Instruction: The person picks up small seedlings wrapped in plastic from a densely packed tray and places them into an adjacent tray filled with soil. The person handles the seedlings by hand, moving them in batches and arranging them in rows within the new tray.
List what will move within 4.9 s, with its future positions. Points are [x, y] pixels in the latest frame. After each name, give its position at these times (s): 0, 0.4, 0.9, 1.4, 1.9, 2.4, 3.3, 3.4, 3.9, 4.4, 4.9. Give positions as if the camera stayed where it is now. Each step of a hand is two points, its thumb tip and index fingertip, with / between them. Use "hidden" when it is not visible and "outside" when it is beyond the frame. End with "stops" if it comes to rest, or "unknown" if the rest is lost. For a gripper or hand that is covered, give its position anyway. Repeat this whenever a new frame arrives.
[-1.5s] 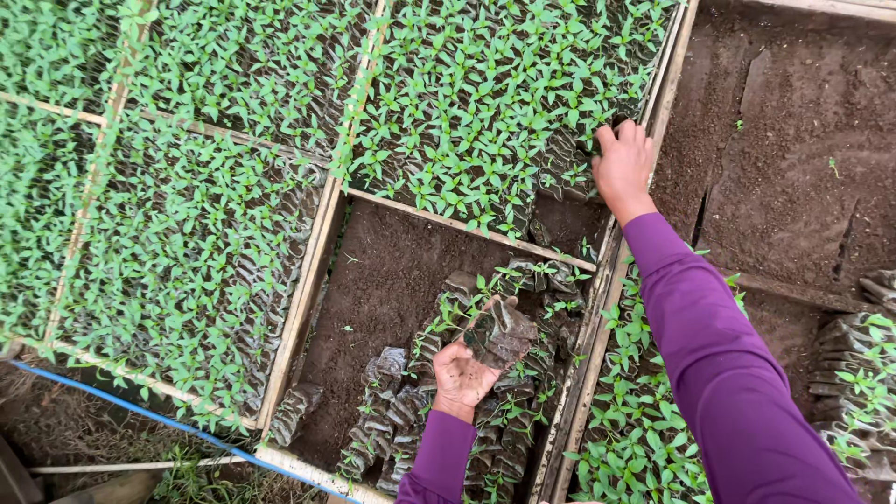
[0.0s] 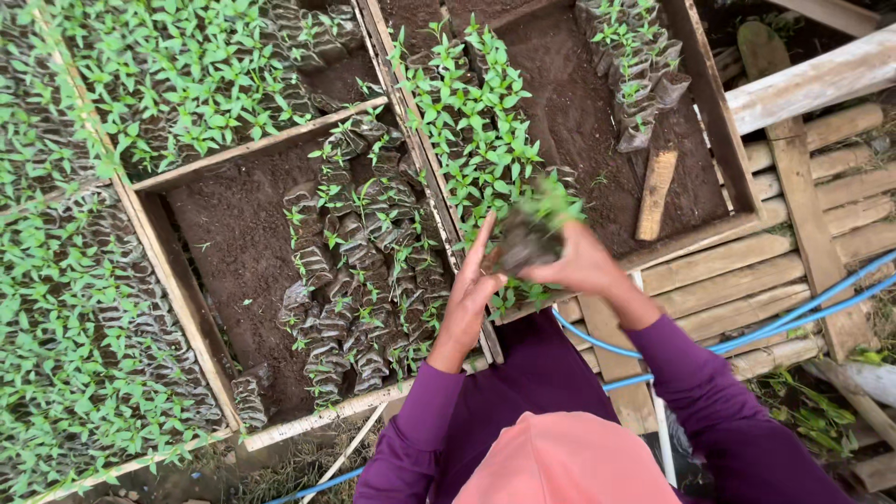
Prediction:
bunch of plastic-wrapped seedlings: [529, 235] [569, 119] [535, 135] [533, 137] hidden hidden hidden hidden hidden hidden hidden
bunch of plastic-wrapped seedlings: hidden hidden hidden hidden hidden hidden [316, 143] [312, 139] [317, 124] [313, 112] [329, 159]
left hand: [509, 282]/[494, 210] [449, 273]/[447, 240] [402, 293]/[404, 271] [396, 269]/[401, 250] [362, 292]/[359, 272] [368, 258]/[370, 241] [327, 148]/[313, 124] [319, 142]/[306, 120] [324, 132]/[301, 103] [332, 136]/[306, 96] [331, 182]/[314, 143]
right hand: [497, 275]/[512, 214] [560, 169]/[575, 85] [543, 153]/[538, 89] [544, 150]/[540, 92] [379, 38]/[378, 39] [347, 63]/[346, 53] [325, 11]/outside [330, 8]/outside [317, 73]/[304, 41] [335, 115]/[298, 57] [325, 2]/outside

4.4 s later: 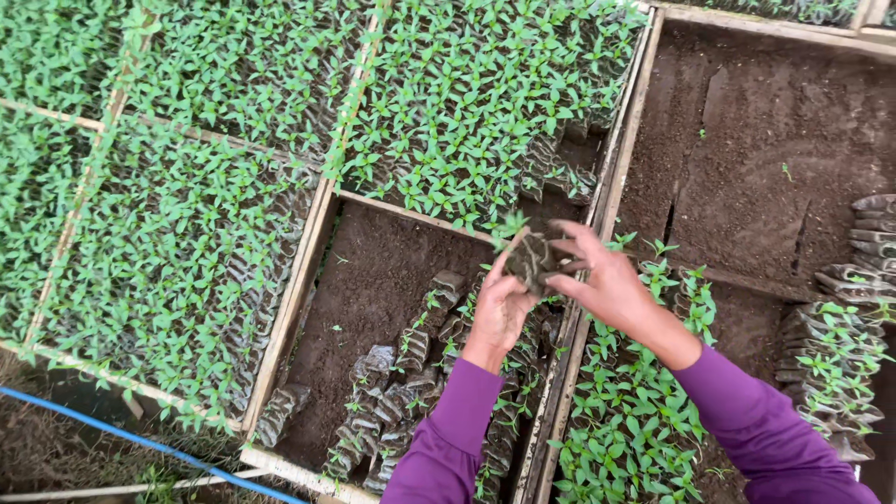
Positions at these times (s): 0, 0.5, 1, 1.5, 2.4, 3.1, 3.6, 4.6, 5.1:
bunch of plastic-wrapped seedlings: [529, 259] [504, 288] [512, 281] [521, 284] [553, 396] [521, 449] [488, 448] [406, 408] [412, 377]
left hand: [529, 288]/[527, 235] [495, 312]/[499, 263] [505, 303]/[508, 256] [513, 309]/[509, 261] [528, 440]/[538, 355] [491, 448]/[507, 395] [470, 469]/[485, 397] [400, 428]/[398, 371] [414, 396]/[401, 358]
right hand: [549, 281]/[553, 218] [575, 151]/[569, 138] [557, 138]/[561, 139] [574, 123]/[585, 117] [555, 453]/[592, 365] outside/[529, 503] outside [457, 278]/[453, 252] [437, 399]/[415, 387]

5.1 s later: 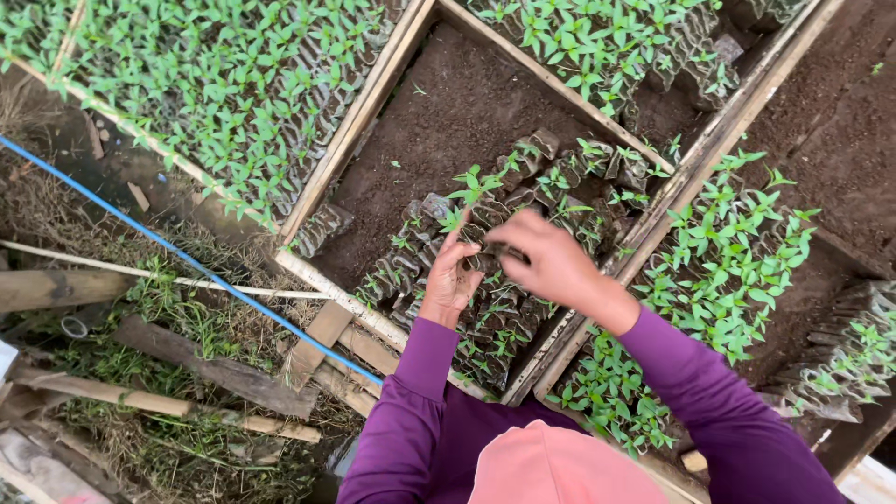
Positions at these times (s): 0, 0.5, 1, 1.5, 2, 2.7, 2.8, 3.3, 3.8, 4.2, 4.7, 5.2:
bunch of plastic-wrapped seedlings: [480, 231] [487, 221] [467, 217] [499, 224] [502, 225] [499, 234] [504, 231] [554, 182] [556, 174] [575, 173] [549, 198] [531, 194]
left hand: [475, 251]/[466, 213] [473, 227]/[475, 195] [437, 203]/[470, 178] [481, 197]/[507, 184] [485, 199]/[508, 187] [483, 211]/[504, 196] [490, 206]/[509, 191] [549, 161]/[555, 144] [554, 159]/[556, 138] [577, 170]/[571, 147] [548, 177]/[552, 164] [523, 174]/[522, 170]
right hand: [505, 258]/[487, 239] [570, 190]/[569, 182] [552, 153]/[554, 138] [621, 102]/[624, 98] [601, 123]/[618, 117] [610, 125]/[627, 124] [606, 122]/[616, 120] [624, 113]/[636, 113] [618, 118]/[625, 118] [602, 175]/[615, 144] [633, 142]/[626, 146] [628, 109]/[622, 102]

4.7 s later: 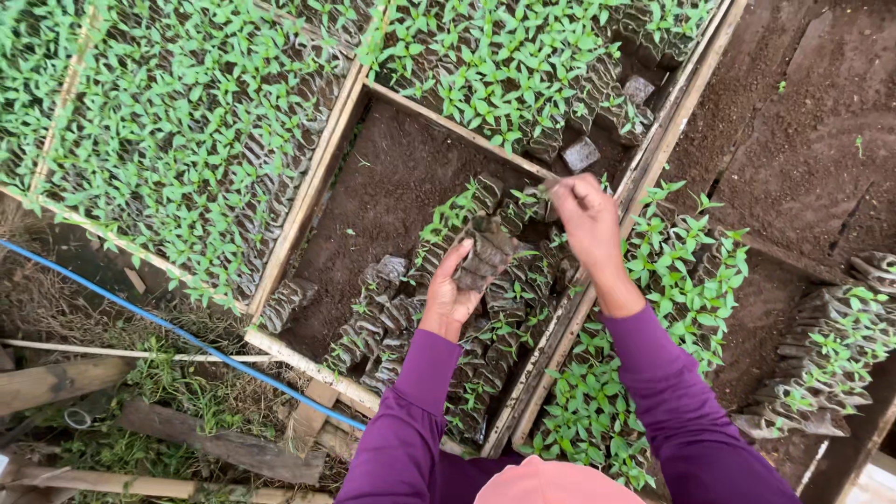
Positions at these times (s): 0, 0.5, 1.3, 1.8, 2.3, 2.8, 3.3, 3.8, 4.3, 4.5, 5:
bunch of plastic-wrapped seedlings: [483, 255] [469, 252] [539, 291] [599, 467] [802, 398] [745, 302] [733, 305] hidden hidden hidden hidden
left hand: [477, 236]/[483, 222] [458, 234]/[457, 230] [541, 301]/[534, 280] [604, 501]/[602, 424] [501, 393]/[502, 359] [448, 351]/[453, 331] [468, 335]/[477, 317] [452, 314]/[459, 299] [442, 319]/[445, 302] [461, 311]/[463, 295] [506, 230]/[505, 207]
right hand: [554, 192]/[548, 197] [563, 152]/[557, 147] [516, 370]/[586, 278] [536, 497]/[642, 437] [736, 408]/[815, 400] [706, 317]/[772, 271] [713, 309]/[768, 272] [605, 111]/[610, 105] [570, 107]/[581, 89] [563, 107]/[577, 105] [571, 106]/[583, 98]

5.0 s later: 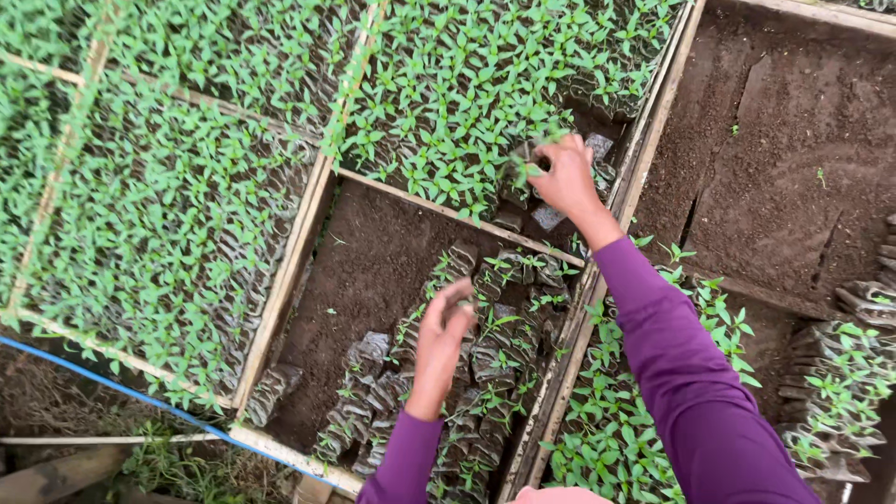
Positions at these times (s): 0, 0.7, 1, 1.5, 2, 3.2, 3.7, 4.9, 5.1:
bunch of plastic-wrapped seedlings: [526, 165] [445, 288] [439, 289] [458, 282] [465, 299] [476, 304] [485, 404] outside outside
left hand: [471, 307]/[469, 281] [435, 312]/[448, 269] [436, 314]/[443, 265] [458, 307]/[462, 255] [446, 336]/[470, 275] [452, 335]/[466, 269] [455, 415]/[478, 355] outside/[507, 485] outside/[488, 451]
right hand: [526, 171]/[536, 161] [535, 150]/[542, 139] [535, 143]/[544, 140] [524, 193]/[530, 190] [519, 207]/[509, 199] [509, 287]/[508, 260] outside/[535, 397] outside outside/[608, 466]

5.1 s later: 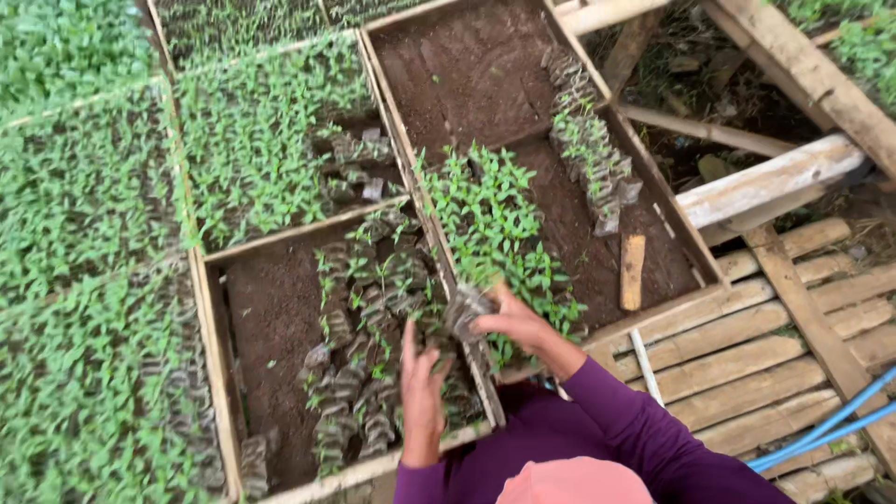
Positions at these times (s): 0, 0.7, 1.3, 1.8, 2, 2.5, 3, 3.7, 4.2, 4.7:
bunch of plastic-wrapped seedlings: [470, 308] [539, 137] [527, 148] stops
left hand: [433, 349]/[408, 319] [389, 386]/[386, 377] [407, 385]/[396, 368] [341, 420]/[330, 402] [319, 437]/[312, 416] [303, 478]/[291, 461] [300, 486]/[288, 470] [319, 420]/[306, 414] [349, 372]/[337, 364] [362, 295]/[354, 278]
right hand: [472, 323]/[490, 276] [507, 155]/[557, 124] [512, 163]/[542, 153] [570, 216]/[609, 186] [601, 248]/[639, 223] [621, 271]/[628, 251] [511, 276]/[513, 257] [359, 209]/[354, 197] [382, 114]/[379, 104] [377, 112]/[379, 106]

